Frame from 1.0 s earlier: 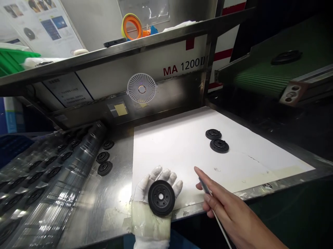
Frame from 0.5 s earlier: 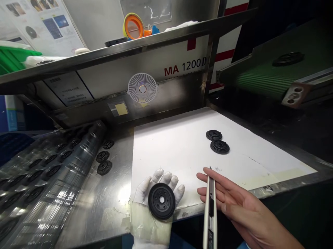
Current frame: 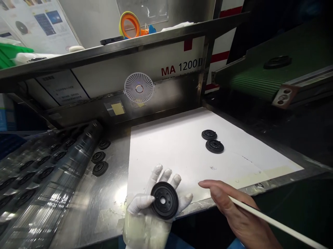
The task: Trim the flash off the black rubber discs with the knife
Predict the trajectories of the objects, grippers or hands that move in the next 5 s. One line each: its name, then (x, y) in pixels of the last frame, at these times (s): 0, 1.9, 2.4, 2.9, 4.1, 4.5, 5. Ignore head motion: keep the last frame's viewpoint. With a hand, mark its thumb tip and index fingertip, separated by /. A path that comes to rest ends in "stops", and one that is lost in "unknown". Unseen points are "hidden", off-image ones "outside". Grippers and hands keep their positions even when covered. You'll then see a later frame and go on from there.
white utility knife: (271, 221) hidden hidden hidden (166, 188) (160, 195) (161, 193)
black rubber disc: (164, 201) hidden (105, 162) stops
black rubber disc: (277, 62) hidden hidden (153, 180) (154, 185) stops
left hand: (153, 195)/(159, 169) (329, 35)/(298, 39) unknown

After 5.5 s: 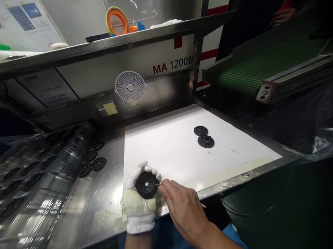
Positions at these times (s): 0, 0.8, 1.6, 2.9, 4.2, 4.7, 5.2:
white utility knife: (159, 185) (153, 194) (154, 195) (158, 191) (172, 216) (193, 181) (224, 189)
black rubber disc: (147, 185) (144, 185) (147, 185) (148, 186) (146, 188) (148, 190) (152, 197)
left hand: (141, 169)/(143, 163) (138, 169)/(138, 166) (140, 173)/(142, 163) (142, 173)/(145, 162) (139, 174)/(139, 166) (140, 176)/(153, 170) (144, 180)/(161, 178)
right hand: (162, 188)/(163, 195) (157, 196)/(158, 202) (158, 196)/(159, 202) (160, 194)/(161, 201) (168, 216)/(164, 217) (203, 169)/(197, 154) (185, 189)/(187, 185)

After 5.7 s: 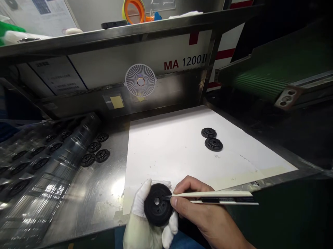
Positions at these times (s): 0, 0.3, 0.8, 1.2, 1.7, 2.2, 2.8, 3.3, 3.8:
white utility knife: (214, 198) (209, 193) (207, 192) (206, 193) (205, 191) (198, 189) (199, 192) (195, 188) (197, 181)
black rubber disc: (158, 204) (158, 207) (158, 206) (157, 206) (156, 206) (156, 202) (156, 203) (156, 206) (154, 217)
left hand: (153, 180)/(174, 185) (153, 183)/(175, 188) (154, 184)/(174, 189) (155, 184)/(170, 188) (151, 182)/(169, 187) (161, 198)/(152, 189) (159, 186)/(156, 191) (163, 197)/(154, 194) (164, 204)/(164, 198)
right hand: (174, 197)/(178, 202) (173, 195)/(176, 200) (172, 196)/(177, 200) (173, 196)/(176, 200) (173, 193)/(177, 199) (175, 189)/(176, 192) (171, 193)/(172, 198) (171, 190)/(174, 194) (173, 191)/(176, 194)

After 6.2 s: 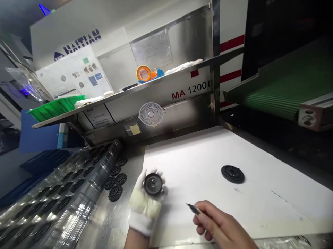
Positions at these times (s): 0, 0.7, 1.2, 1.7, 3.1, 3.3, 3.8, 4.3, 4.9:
white utility knife: (200, 214) (158, 227) (158, 221) (151, 234) (150, 236) (153, 230) (153, 228) (150, 238) (147, 244)
black rubber disc: (153, 184) (141, 221) (142, 221) (142, 218) (138, 225) stops
left hand: (149, 171)/(157, 170) (141, 200)/(142, 198) (138, 202)/(139, 195) (137, 204)/(141, 190) (135, 208)/(140, 192) (135, 203)/(137, 196) (134, 207)/(140, 194) stops
right hand: (197, 211)/(195, 222) (161, 228)/(167, 247) (163, 222)/(168, 241) (153, 236)/outside (152, 237)/outside (156, 232)/(158, 245) (157, 233)/(159, 246) (151, 241)/outside (151, 246)/outside

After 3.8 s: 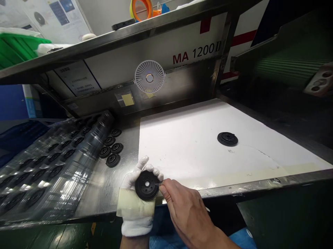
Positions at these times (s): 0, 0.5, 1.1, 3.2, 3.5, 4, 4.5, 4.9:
white utility knife: (160, 185) (157, 192) (154, 197) (194, 202) (216, 210) outside (195, 184) (188, 181)
black rubber disc: (147, 185) (147, 187) (148, 186) (145, 192) (148, 209) (142, 239) (146, 194) (150, 192)
left hand: (140, 170)/(145, 159) (141, 172)/(144, 159) (140, 172)/(143, 159) (134, 180)/(139, 164) (133, 189)/(143, 175) (134, 213)/(141, 194) (139, 176)/(149, 172) (139, 175)/(146, 170)
right hand: (164, 188)/(165, 197) (159, 194)/(161, 203) (159, 198)/(161, 207) (206, 216)/(187, 189) (222, 200)/(207, 178) (196, 242)/(201, 248) (164, 188)/(167, 190) (160, 182)/(162, 186)

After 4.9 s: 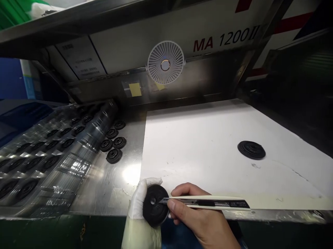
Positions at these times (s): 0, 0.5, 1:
white utility knife: (207, 203) (211, 209) (208, 209)
left hand: (144, 182)/(151, 176) (144, 186)/(151, 178) (148, 183)/(159, 187)

